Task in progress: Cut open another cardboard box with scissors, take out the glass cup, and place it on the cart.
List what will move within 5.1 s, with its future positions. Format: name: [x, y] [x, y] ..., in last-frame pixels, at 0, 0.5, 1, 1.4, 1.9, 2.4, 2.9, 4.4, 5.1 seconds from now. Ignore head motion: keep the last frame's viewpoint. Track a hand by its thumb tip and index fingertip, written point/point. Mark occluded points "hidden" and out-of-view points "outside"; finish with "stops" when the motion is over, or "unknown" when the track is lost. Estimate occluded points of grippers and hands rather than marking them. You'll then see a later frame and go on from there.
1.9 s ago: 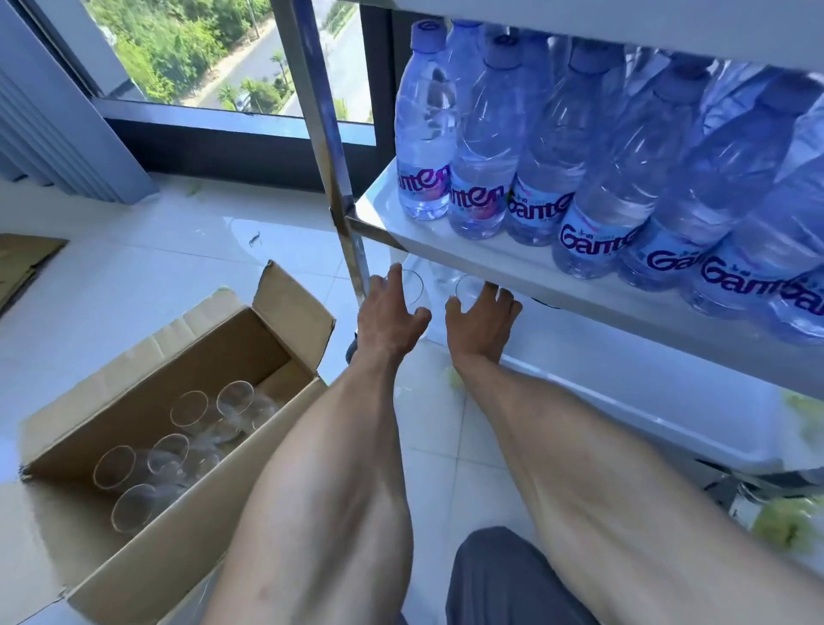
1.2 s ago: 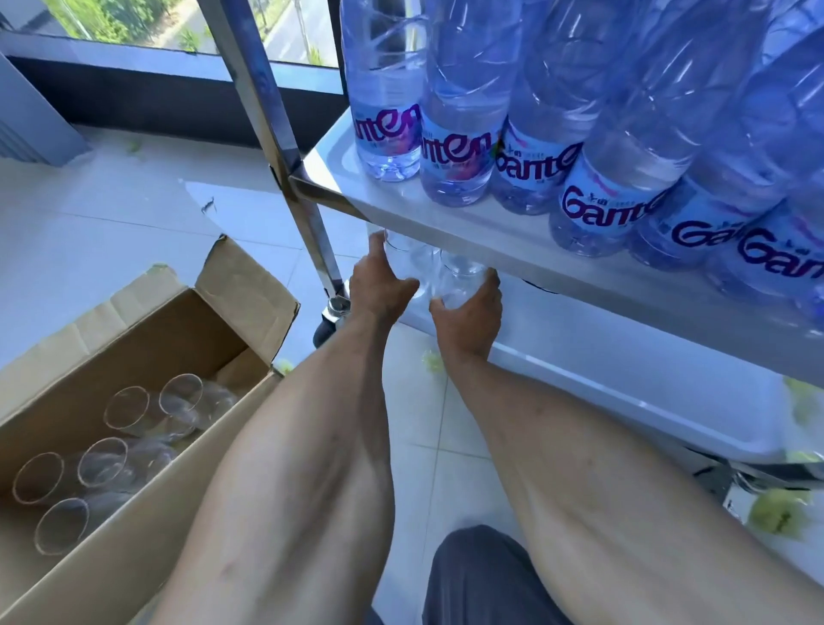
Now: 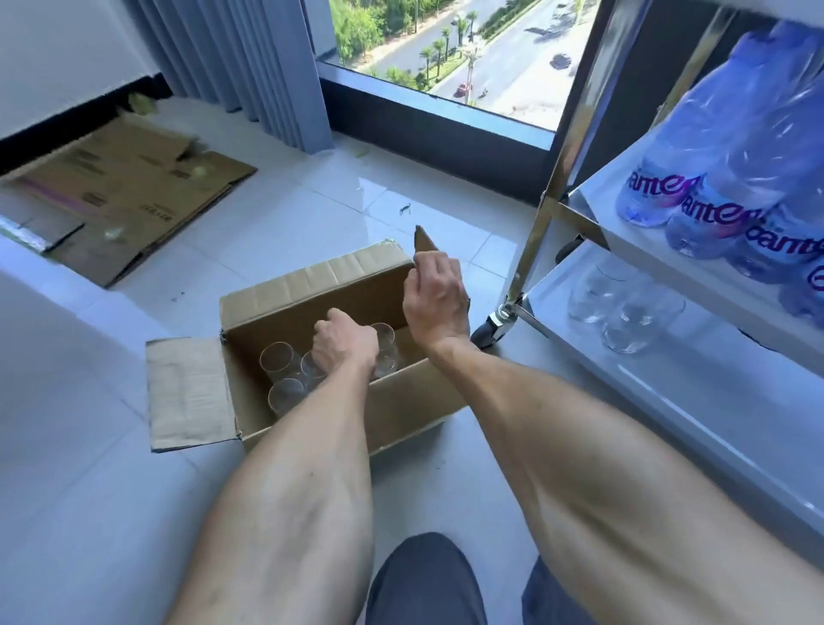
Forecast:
open cardboard box: [328, 361] [328, 361] [328, 361] [328, 361] [328, 361] [328, 361] [328, 361] [328, 361] [343, 349]
clear glass cup: [315, 367] [323, 363] [320, 367] [342, 359] [423, 274] [634, 348] [685, 354] [669, 353] [669, 353]
clear glass cup: [384, 348] [377, 344] [379, 344] [378, 340] [500, 291] [732, 377] [753, 379] [715, 382] [715, 382]
left hand: [353, 329]/[339, 324] [331, 379]/[297, 358] [329, 372]/[308, 358] [354, 366]/[325, 348] [448, 286]/[408, 256] [672, 385]/[650, 341] [727, 375]/[717, 332] [537, 336]/[525, 310] [307, 358]/[262, 344]
right hand: [421, 274]/[416, 264] [373, 359]/[386, 331] [381, 358]/[383, 325] [372, 352]/[386, 324] [485, 300]/[535, 276] [715, 399]/[786, 378] [747, 381]/[808, 375] [644, 371]/[649, 365] [408, 325]/[426, 303]

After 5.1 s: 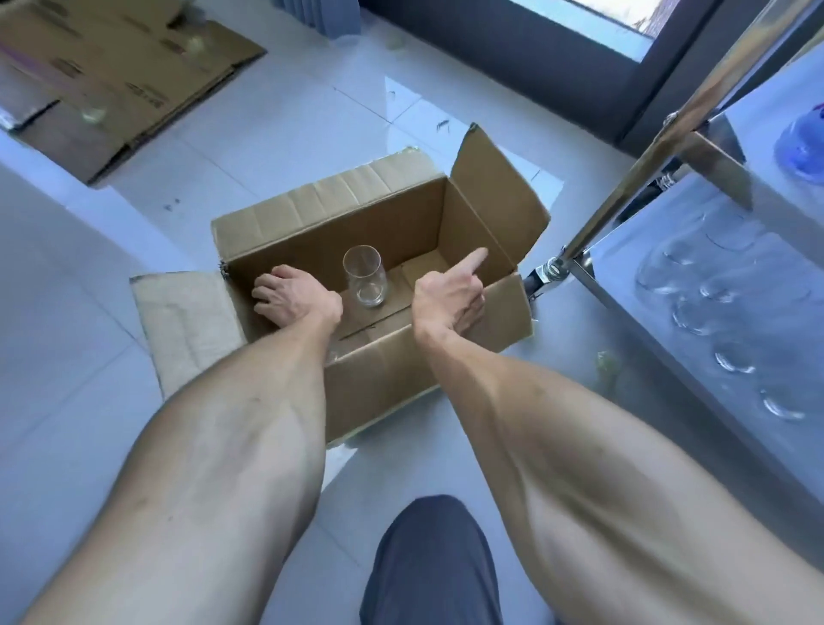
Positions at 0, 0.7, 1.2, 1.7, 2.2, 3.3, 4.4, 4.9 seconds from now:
clear glass cup: [292, 297] [291, 294] [313, 293] [334, 247] [597, 232] [772, 346] [812, 365] [813, 354]
clear glass cup: [366, 276] [361, 269] [362, 273] [424, 237] [696, 310] outside outside outside
left hand: [322, 300]/[269, 278] [311, 297]/[263, 301] [330, 302]/[288, 293] [360, 256]/[309, 240] [644, 258]/[580, 214] [814, 385]/[763, 329] outside/[785, 355] outside/[791, 333]
right hand: [451, 277]/[475, 251] [360, 292]/[394, 253] [352, 283]/[376, 265] [404, 239]/[447, 236] [689, 328]/[744, 337] outside outside outside

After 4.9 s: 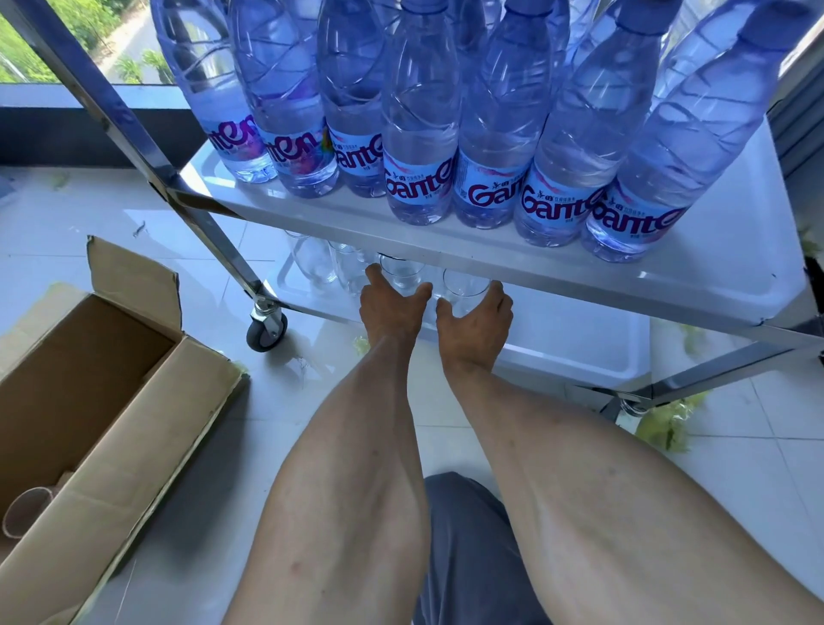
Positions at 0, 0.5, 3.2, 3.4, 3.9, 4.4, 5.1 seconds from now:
clear glass cup: [465, 287] [477, 287] [501, 294] [497, 302] stops
left hand: [428, 281]/[381, 268] [426, 278]/[377, 262] [447, 316]/[370, 289] [437, 312]/[366, 291] [406, 309]/[370, 283] [413, 296]/[375, 284] [430, 308]/[388, 294]
right hand: [441, 297]/[490, 283] [454, 275]/[485, 271] [482, 295]/[524, 297] [474, 317]/[516, 303] [474, 317]/[520, 298] stops

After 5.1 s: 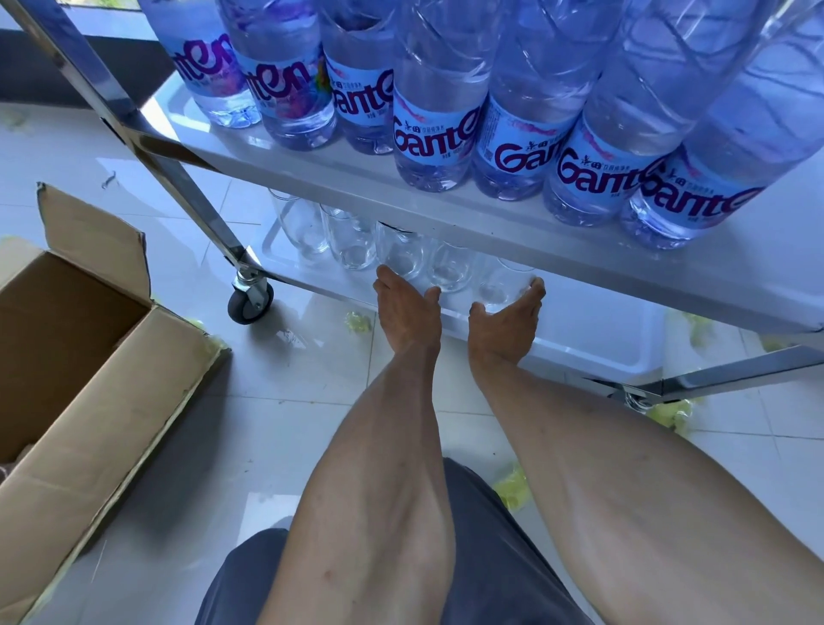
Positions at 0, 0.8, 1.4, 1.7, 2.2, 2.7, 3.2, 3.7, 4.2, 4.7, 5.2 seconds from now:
open cardboard box: [77, 399] [77, 399] [77, 399] [92, 403] [60, 419] [34, 418] stops
clear glass cup: outside outside outside outside [8, 476] [138, 320] [442, 324] [568, 304] [562, 301] [542, 307] [542, 307]
left hand: [433, 288]/[386, 269] [120, 354]/[109, 336] [39, 488]/outside [39, 491]/[12, 483] [53, 475]/[37, 472] [73, 299]/[93, 310] [442, 313]/[420, 293] [436, 317]/[418, 277] [440, 323]/[425, 282] [391, 336]/[379, 309] [126, 362]/[124, 351]
right hand: [480, 303]/[533, 280] [210, 314]/[205, 294] [122, 423]/[102, 408] [130, 451]/[125, 435] [120, 432]/[123, 411] [125, 379]/[188, 287] [426, 353]/[465, 326] [548, 328]/[600, 310] [553, 322]/[596, 299] [504, 355]/[517, 350] [187, 342]/[186, 343]

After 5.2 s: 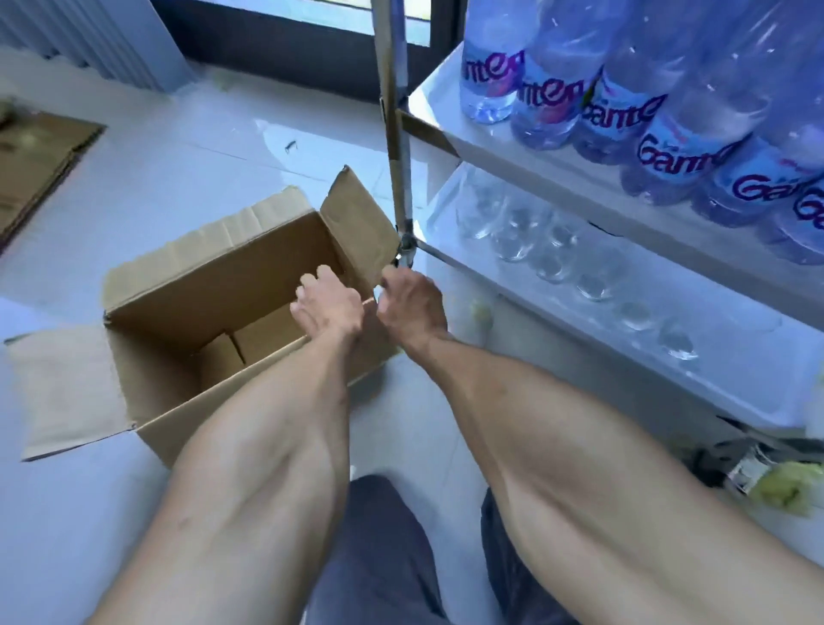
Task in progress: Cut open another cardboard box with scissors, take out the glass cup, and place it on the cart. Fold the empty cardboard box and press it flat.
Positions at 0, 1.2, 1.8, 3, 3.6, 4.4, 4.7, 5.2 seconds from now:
black-handled scissors: hidden hidden outside outside outside outside [160, 284] [218, 328]
left hand: [333, 292]/[328, 284] [251, 271]/[249, 270] [32, 331]/[36, 335] outside outside outside [134, 284]/[139, 313] [200, 311]/[203, 323]
right hand: [390, 287]/[386, 288] [286, 260]/[292, 258] [137, 292]/[157, 291] outside outside outside [160, 291]/[176, 293] [213, 361]/[229, 338]

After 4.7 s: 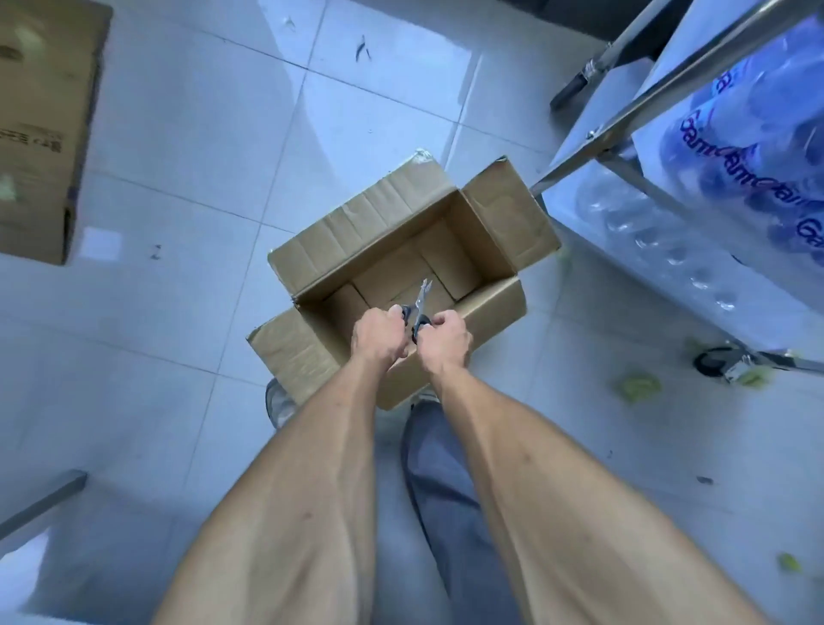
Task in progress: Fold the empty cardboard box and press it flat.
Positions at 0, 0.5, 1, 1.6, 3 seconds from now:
open cardboard box: [406, 283] [406, 283] [410, 281] [405, 280] [313, 240]
black-handled scissors: [417, 316] [441, 332] [459, 342] [466, 354] [415, 291]
left hand: [391, 314]/[404, 337] [422, 319]/[430, 330] [404, 350]/[397, 338] [393, 362]/[398, 358] [341, 296]/[340, 273]
right hand: [429, 326]/[427, 320] [448, 359]/[447, 337] [464, 363]/[466, 352] [463, 377]/[464, 374] [411, 314]/[415, 307]

